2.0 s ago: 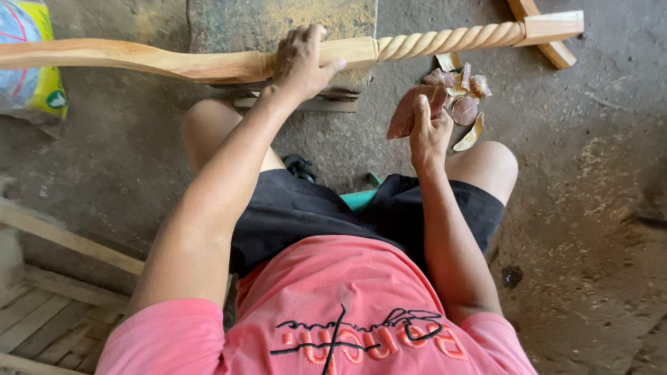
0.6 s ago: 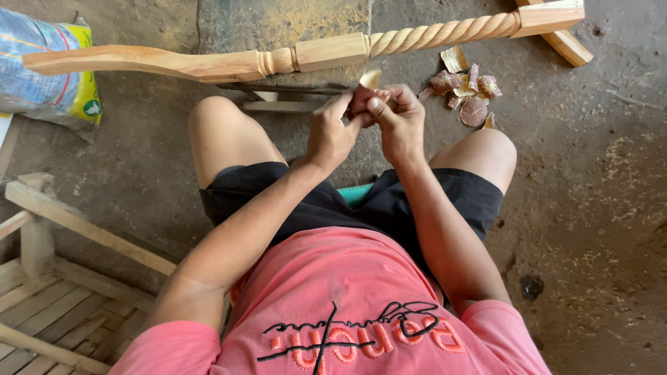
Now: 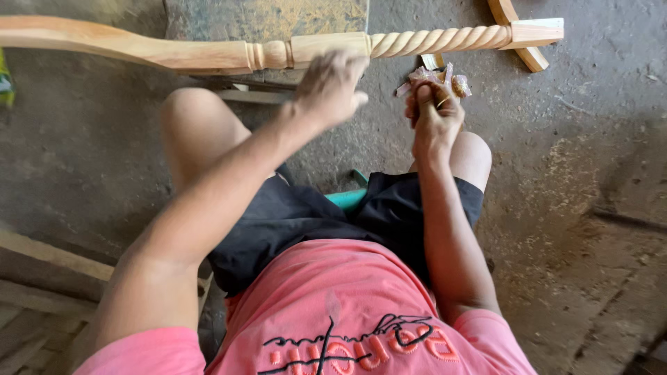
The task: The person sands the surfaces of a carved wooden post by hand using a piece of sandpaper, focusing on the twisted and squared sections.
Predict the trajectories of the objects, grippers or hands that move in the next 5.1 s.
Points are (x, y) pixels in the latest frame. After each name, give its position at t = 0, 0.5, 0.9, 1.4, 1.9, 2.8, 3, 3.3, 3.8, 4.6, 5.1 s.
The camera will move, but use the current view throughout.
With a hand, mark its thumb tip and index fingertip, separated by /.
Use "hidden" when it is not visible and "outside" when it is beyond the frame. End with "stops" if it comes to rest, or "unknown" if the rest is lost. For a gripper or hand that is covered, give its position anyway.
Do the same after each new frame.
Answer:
long carved wooden post: (298, 52) (322, 58) (325, 57) (324, 55) (326, 59) (321, 58) (320, 57) (318, 60) (313, 55) (313, 56) (303, 45)
reddish-brown folded sandpaper sheet: (427, 100) (434, 6) (437, 2) (412, 20) (423, 35) outside (413, 42) (448, 6) (422, 38) (443, 27) (457, 20)
left hand: (363, 96)/(366, 59) (359, 37)/(357, 30) (361, 34)/(358, 28) (366, 32)/(358, 25) (363, 35)/(357, 31) (362, 37)/(357, 31) (363, 36)/(356, 30) (366, 37)/(358, 32) (360, 43)/(353, 30) (361, 38)/(354, 31) (360, 48)/(347, 17)
right hand: (422, 84)/(416, 85) (422, 5)/(437, 16) outside/(445, 9) (412, 13)/(417, 20) (425, 34)/(423, 43) outside/(444, 3) (408, 35)/(413, 50) (453, 3)/(455, 11) (420, 25)/(422, 44) (448, 2)/(448, 11) (450, 7)/(449, 21)

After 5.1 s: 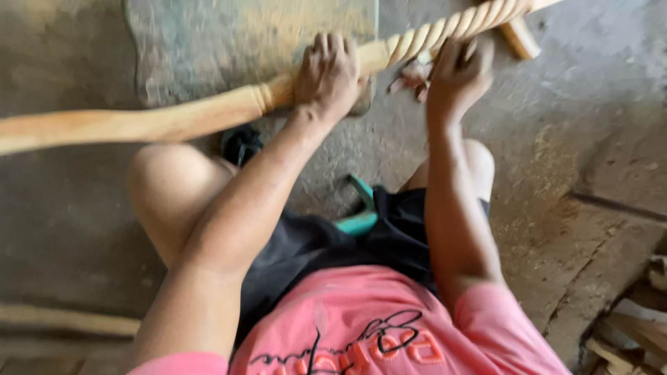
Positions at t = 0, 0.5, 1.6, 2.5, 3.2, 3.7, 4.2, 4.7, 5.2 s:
long carved wooden post: (302, 85) (309, 80) (316, 82) (457, 163) (457, 163) (314, 81) (299, 77) (289, 81) (285, 79)
reddish-brown folded sandpaper sheet: (465, 51) (470, 42) (454, 124) (421, 156) (434, 151) (451, 112) (441, 47) (446, 24) (430, 64)
left hand: (358, 74)/(345, 44) (364, 69)/(344, 39) (354, 78)/(337, 31) (427, 165)/(412, 145) (430, 154)/(448, 113) (371, 73)/(362, 23) (363, 69)/(345, 35) (357, 78)/(340, 44) (358, 70)/(343, 33)
right hand: (458, 37)/(456, 51) (473, 23)/(470, 35) (452, 116)/(458, 127) (439, 161)/(424, 149) (436, 165)/(433, 137) (454, 91)/(452, 104) (440, 31)/(442, 42) (450, 7)/(452, 19) (419, 53)/(424, 67)

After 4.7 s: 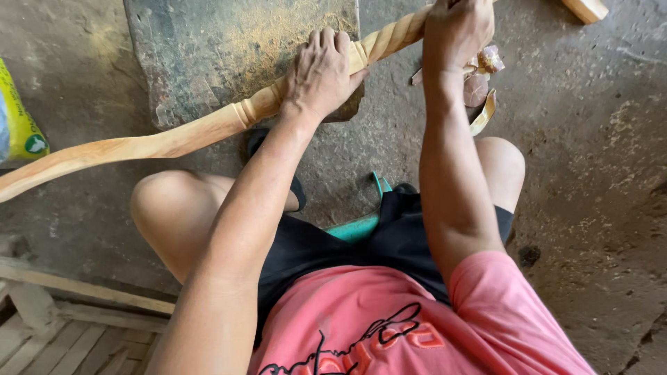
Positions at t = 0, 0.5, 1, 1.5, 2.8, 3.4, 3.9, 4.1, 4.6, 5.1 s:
reddish-brown folded sandpaper sheet: (450, 4) (433, 51) (384, 129) (382, 146) (377, 140) (424, 48) outside (381, 62) outside (382, 48)
left hand: (363, 77)/(340, 48) (363, 69)/(341, 37) (358, 82)/(346, 44) (388, 153)/(381, 130) (370, 124)/(372, 106) (373, 84)/(347, 43) (360, 85)/(346, 56) (358, 69)/(344, 45) (354, 77)/(344, 55) (354, 64)/(349, 49)
right hand: outside (420, 42)/(427, 55) (383, 131)/(384, 123) (389, 137)/(384, 135) (369, 149)/(389, 111) (444, 49)/(434, 21) outside (453, 20)/(456, 0) (446, 16)/outside (433, 30)/(432, 5)

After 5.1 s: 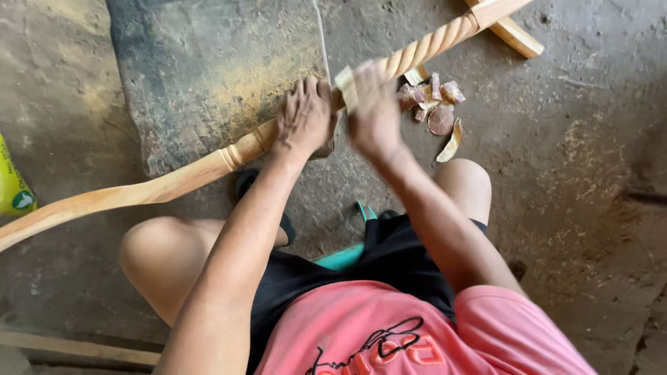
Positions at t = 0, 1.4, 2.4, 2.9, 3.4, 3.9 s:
reddish-brown folded sandpaper sheet: (350, 87) (395, 54) (417, 43) (436, 28) (357, 97) (428, 45)
left hand: (329, 103)/(322, 92) (336, 113)/(325, 92) (338, 112)/(324, 91) (334, 113)/(324, 92) stops
right hand: (389, 68)/(385, 50) (384, 72)/(381, 54) (404, 59)/(404, 55) (417, 61)/(423, 46) (390, 97)/(396, 65) (409, 54)/(416, 51)

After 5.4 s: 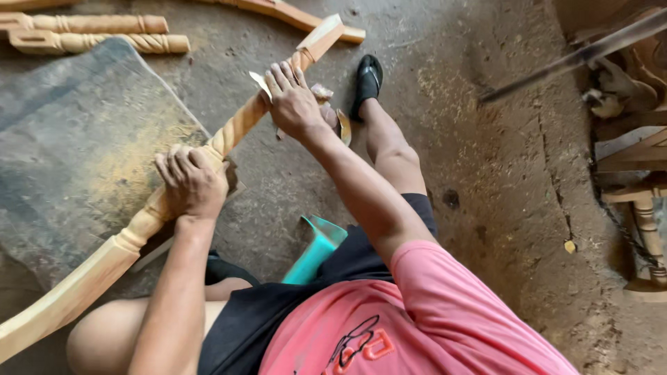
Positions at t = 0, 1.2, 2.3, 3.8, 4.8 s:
long carved wooden post: (164, 203) (160, 203) (160, 207) (172, 211) (196, 206)
reddish-brown folded sandpaper sheet: (265, 83) (241, 134) (252, 122) (330, 183) (324, 193)
left hand: (228, 160)/(202, 158) (224, 158)/(204, 150) (236, 152)/(207, 143) (238, 197)/(211, 180) outside
right hand: (267, 103)/(264, 78) (265, 140)/(239, 111) (258, 128)/(253, 104) (330, 190)/(321, 181) (333, 215)/(326, 201)

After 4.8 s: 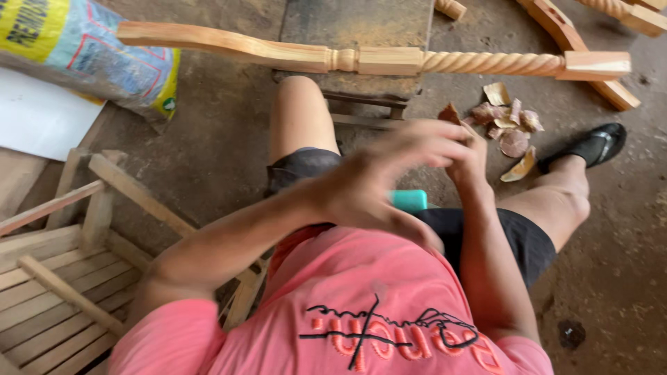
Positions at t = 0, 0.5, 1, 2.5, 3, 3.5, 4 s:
reddish-brown folded sandpaper sheet: (451, 117) (465, 122) (461, 120) (447, 105) (561, 86) (559, 18) (537, 11)
left hand: (418, 242)/(457, 147) outside/(614, 321) (549, 357)/(608, 317) (439, 105)/(448, 98) (432, 70)/(420, 48) (422, 61)/(412, 48) (426, 66)/(417, 53)
right hand: (441, 140)/(446, 128) (463, 129)/(457, 129) (461, 127)/(456, 128) (445, 117)/(464, 72) (539, 77)/(552, 79) (550, 8)/(536, 19) (524, 8)/(530, 7)

